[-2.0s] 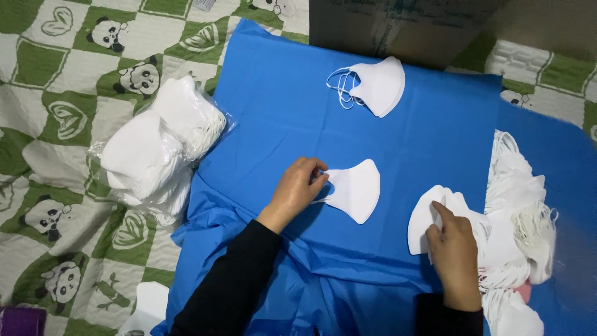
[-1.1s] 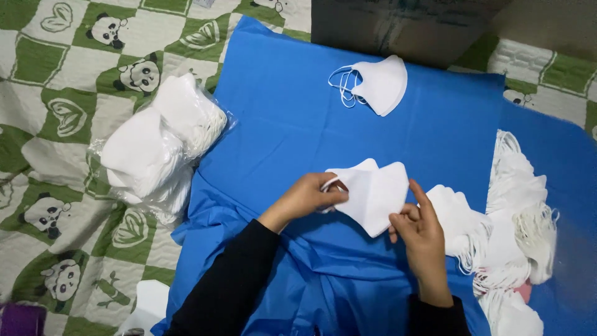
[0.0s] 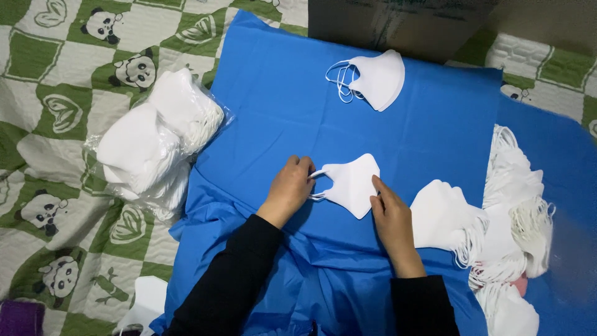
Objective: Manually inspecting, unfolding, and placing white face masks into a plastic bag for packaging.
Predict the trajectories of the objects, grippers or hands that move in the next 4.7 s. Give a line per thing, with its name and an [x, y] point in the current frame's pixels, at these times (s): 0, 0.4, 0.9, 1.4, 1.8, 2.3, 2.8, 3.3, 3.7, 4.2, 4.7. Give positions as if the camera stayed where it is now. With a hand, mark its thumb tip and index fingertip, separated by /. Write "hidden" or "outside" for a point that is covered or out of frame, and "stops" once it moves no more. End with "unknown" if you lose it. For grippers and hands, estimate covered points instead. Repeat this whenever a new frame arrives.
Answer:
white folded face mask: [439, 214] [439, 214] [439, 214] [446, 221] [384, 211] [367, 185] [355, 184] stops
left hand: [311, 182]/[309, 171] [311, 180]/[309, 173] [325, 176]/[321, 167] [329, 174]/[329, 170] [345, 213]/[354, 183] [325, 175]/[323, 164] [309, 184]/[310, 168] [308, 182]/[309, 169] [312, 182]/[310, 168] [319, 170]/[316, 158] [321, 170]/[320, 161]
right hand: [373, 197]/[375, 176] [373, 198]/[376, 179] [403, 218]/[439, 190] [452, 231]/[458, 227] [408, 229]/[401, 235] [387, 198]/[401, 175] [372, 195]/[379, 175] [368, 195]/[373, 178] [380, 197]/[390, 179] [403, 215]/[439, 191] [423, 219]/[444, 199]

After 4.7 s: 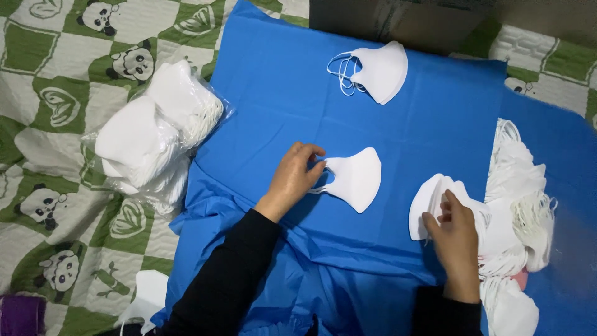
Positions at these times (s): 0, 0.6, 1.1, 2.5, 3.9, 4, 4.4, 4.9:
white folded face mask: [442, 203] [446, 210] [374, 185] [356, 178] [357, 179] [357, 179] hidden hidden
white folded face mask: hidden hidden [443, 205] [443, 205] [457, 212] [458, 213] [381, 188] [363, 182]
left hand: [322, 165]/[322, 155] [335, 170]/[336, 158] [331, 170]/[334, 159] [310, 174]/[311, 166] [323, 157]/[325, 151] [331, 164]/[333, 153] [344, 192]/[346, 176] [323, 172]/[327, 159]
right hand: [425, 215]/[447, 195] [455, 218]/[461, 218] [399, 195]/[408, 174] [373, 187]/[375, 170] [462, 223]/[466, 213] [469, 228]/[476, 222] [403, 203]/[403, 189] [382, 194]/[387, 177]

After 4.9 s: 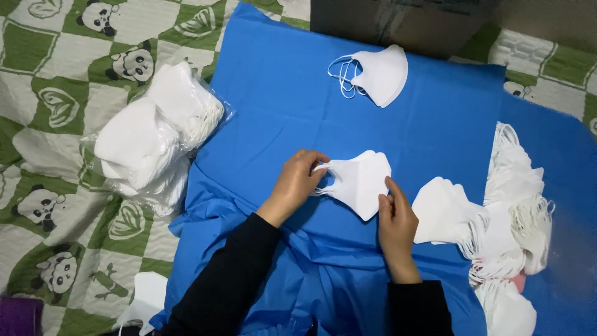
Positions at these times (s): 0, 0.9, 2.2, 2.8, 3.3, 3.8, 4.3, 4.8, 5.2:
white folded face mask: [441, 210] [441, 210] [441, 203] [416, 216] [364, 182] [359, 181] stops
left hand: [323, 174]/[328, 162] [310, 181]/[316, 161] [320, 163]/[318, 153] [348, 185]/[355, 160] [325, 172]/[326, 162] [315, 176]/[317, 162] [312, 174]/[315, 164] [311, 174]/[313, 166] [323, 170]/[317, 156]
right hand: [382, 196]/[387, 179] [373, 190]/[374, 176] [423, 214]/[439, 200] [442, 232]/[448, 224] [385, 193]/[393, 175] [378, 190]/[382, 173] [375, 191]/[376, 176] [374, 191]/[375, 176] [419, 204]/[439, 190]

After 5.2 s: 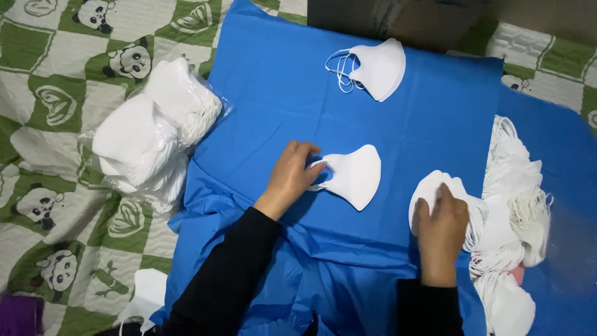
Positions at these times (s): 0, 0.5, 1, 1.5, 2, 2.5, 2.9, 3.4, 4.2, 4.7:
white folded face mask: [437, 196] [437, 196] [443, 201] [442, 203] [465, 219] [378, 186] [363, 177] [358, 177] stops
left hand: [323, 166]/[316, 152] [330, 162]/[332, 157] [331, 162]/[333, 158] [331, 163]/[332, 159] [332, 161]/[334, 157] [344, 187]/[351, 157] [321, 168]/[322, 154] [313, 175]/[319, 160] stops
right hand: [419, 199]/[439, 185] [414, 206]/[443, 190] [430, 209]/[450, 188] [431, 210]/[444, 186] [468, 230]/[480, 193] [389, 206]/[403, 169] [377, 191]/[391, 166] [373, 189]/[381, 171] stops

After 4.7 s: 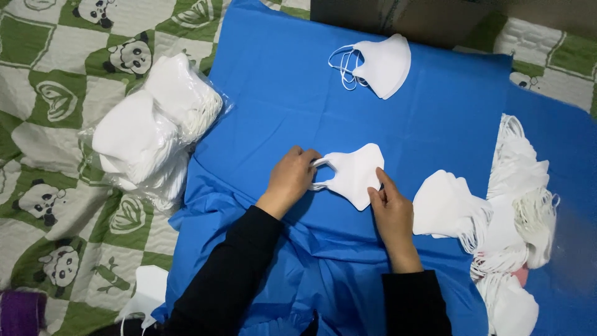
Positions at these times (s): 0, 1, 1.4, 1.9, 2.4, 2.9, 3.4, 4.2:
white folded face mask: [441, 203] [441, 204] [451, 208] [371, 178] [359, 176] stops
left hand: [312, 170]/[317, 158] [320, 153]/[322, 139] [344, 173]/[348, 147] [331, 165]/[334, 149] [319, 168]/[326, 153] [313, 168]/[322, 155] [317, 170]/[323, 154] [326, 157]/[328, 141]
right hand: [372, 190]/[380, 170] [441, 210]/[448, 204] [480, 225]/[482, 220] [396, 194]/[410, 169] [379, 188]/[385, 167] [377, 188]/[380, 170] [383, 187]/[392, 171] [429, 208]/[447, 191]

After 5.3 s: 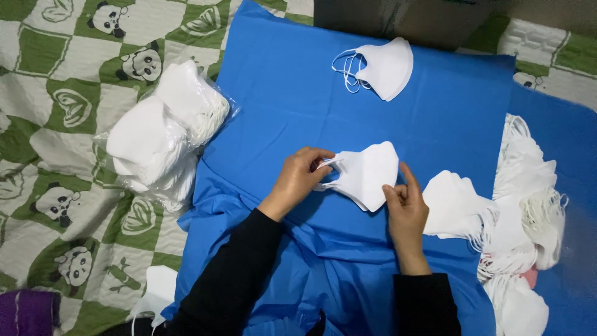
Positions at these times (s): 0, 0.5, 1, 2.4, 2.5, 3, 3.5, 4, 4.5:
white folded face mask: [451, 203] [451, 203] [451, 203] [448, 199] [448, 199] [459, 194] [373, 180] [365, 176] [364, 176]
left hand: [330, 172]/[334, 156] [321, 171]/[325, 154] [316, 171]/[323, 157] [331, 161]/[331, 144] [330, 161]/[331, 145] [345, 174]/[345, 142] [333, 169]/[333, 160] [321, 175]/[326, 159] [318, 171]/[324, 158]
right hand: [390, 186]/[404, 166] [377, 185]/[384, 167] [375, 186]/[380, 170] [446, 208]/[450, 200] [447, 208]/[449, 201] [473, 212]/[477, 210] [394, 194]/[408, 172] [384, 187]/[390, 169] [380, 187]/[382, 171]

